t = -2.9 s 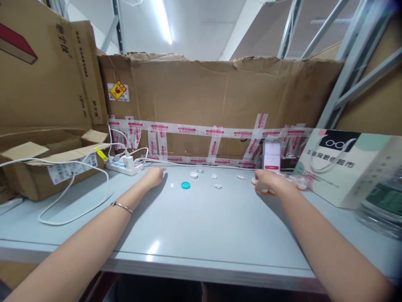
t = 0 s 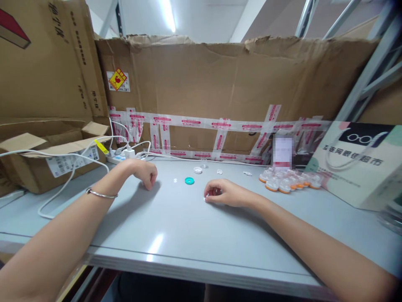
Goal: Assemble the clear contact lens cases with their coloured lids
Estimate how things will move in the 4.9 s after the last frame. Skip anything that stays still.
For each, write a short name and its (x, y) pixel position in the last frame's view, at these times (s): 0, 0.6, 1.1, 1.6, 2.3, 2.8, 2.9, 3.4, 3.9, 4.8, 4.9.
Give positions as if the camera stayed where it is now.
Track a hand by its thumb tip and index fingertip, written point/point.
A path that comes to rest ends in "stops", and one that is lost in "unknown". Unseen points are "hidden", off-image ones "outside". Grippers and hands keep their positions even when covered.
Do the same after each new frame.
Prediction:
teal round lid: (190, 180) (190, 180) (199, 177) (206, 199) (202, 196) stops
left hand: (148, 188)/(150, 187) (149, 188)/(149, 189) (148, 188)/(149, 189) (149, 188)/(149, 189) (164, 182)/(164, 185) (201, 191)/(202, 192) (202, 191)/(203, 192) (202, 190)/(203, 191) (194, 196)/(204, 193) (194, 200)/(206, 195) (193, 201)/(206, 196)
right hand: (206, 201)/(206, 199) (196, 180)/(195, 180) (199, 181)/(197, 177) (208, 204)/(202, 190) (203, 202)/(201, 191) (204, 200)/(206, 184) (204, 201)/(206, 184) (204, 201)/(206, 185) (203, 200)/(205, 191) (204, 198)/(202, 195) (204, 198)/(202, 195)

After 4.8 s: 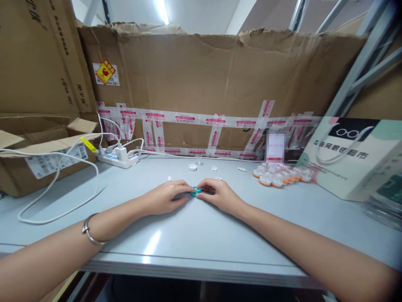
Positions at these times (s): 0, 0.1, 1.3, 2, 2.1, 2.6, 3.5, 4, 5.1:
tiny white plastic gear: (170, 178) (170, 178) (170, 178) (170, 178) (170, 178) (170, 178) (193, 193) stops
left hand: (188, 198)/(200, 192) (187, 198)/(200, 193) (164, 175)/(164, 176) (166, 178)/(168, 182) (163, 178)/(166, 182) (163, 178)/(164, 181) (189, 192)/(190, 196) (186, 186)/(190, 189) (187, 182)/(189, 182)
right hand: (198, 196)/(196, 192) (198, 196)/(196, 192) (198, 197)/(198, 194) (198, 198)/(195, 187) (198, 198)/(195, 188) (197, 198)/(195, 189) (198, 198)/(194, 183) (197, 199)/(194, 182) (200, 182)/(197, 181)

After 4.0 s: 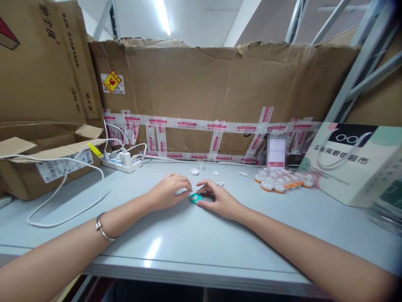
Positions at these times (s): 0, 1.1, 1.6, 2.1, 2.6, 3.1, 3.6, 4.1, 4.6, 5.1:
left hand: (188, 191)/(192, 193) (189, 187)/(192, 187) (197, 189)/(195, 185) (197, 202)/(197, 196) (196, 204)/(198, 197) (196, 204)/(198, 196) (195, 204)/(197, 196) (195, 204)/(197, 196) (195, 204)/(197, 195) (190, 202)/(193, 201)
right hand: (199, 203)/(196, 187) (202, 187)/(199, 186) (202, 188)/(198, 188) (202, 198)/(200, 199) (202, 199)/(198, 201) (202, 199)/(196, 201) (214, 196)/(198, 199) (213, 198)/(200, 204) (212, 197)/(198, 199) (212, 197)/(197, 200)

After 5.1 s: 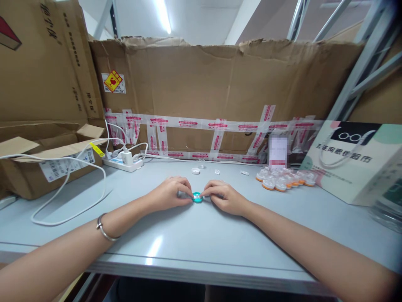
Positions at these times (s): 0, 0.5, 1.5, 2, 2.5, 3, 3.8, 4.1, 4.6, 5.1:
teal round lid: (197, 198) (200, 198) (200, 198) (200, 198) (200, 198) (200, 200) (199, 202) (203, 191) (210, 179) (210, 181)
white round case body: (195, 170) (199, 171) (196, 184) (197, 190) (200, 193) (200, 196) (199, 198) (202, 187) (207, 179) (207, 180)
left hand: (192, 201)/(196, 199) (198, 177)/(197, 168) (197, 184)/(202, 184) (196, 189)/(203, 188) (199, 195)/(205, 190) (200, 200)/(205, 193) (200, 205)/(201, 202) (203, 191)/(202, 187) (206, 186)/(207, 173) (207, 187)/(208, 178)
right hand: (214, 196)/(199, 198) (219, 186)/(211, 185) (201, 208)/(201, 193) (200, 204)/(201, 194) (200, 204)/(202, 195) (200, 206)/(200, 194) (203, 205)/(201, 195) (203, 189)/(203, 184) (215, 177)/(208, 175) (214, 178)/(209, 178)

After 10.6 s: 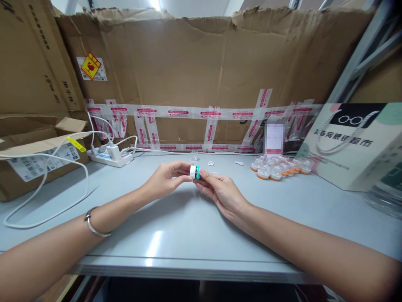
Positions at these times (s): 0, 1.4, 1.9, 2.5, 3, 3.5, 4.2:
teal round lid: (197, 173) (195, 174) (193, 175) (183, 188) (186, 191) stops
white round case body: (192, 171) (192, 174) (191, 174) (182, 185) (185, 187) stops
flat white plastic insert: (239, 163) (239, 163) (239, 163) hidden hidden (209, 164) (184, 162)
left hand: (193, 179)/(197, 169) (192, 180)/(196, 170) (193, 179)/(197, 170) (183, 193)/(189, 188) (187, 193)/(193, 188) (192, 184)/(194, 170) (184, 166)/(186, 166)
right hand: (200, 170)/(196, 173) (198, 172)/(192, 175) (198, 171)/(192, 173) (220, 153)/(218, 159) (241, 168)/(235, 169) (212, 166)/(210, 166) (200, 155)/(198, 154)

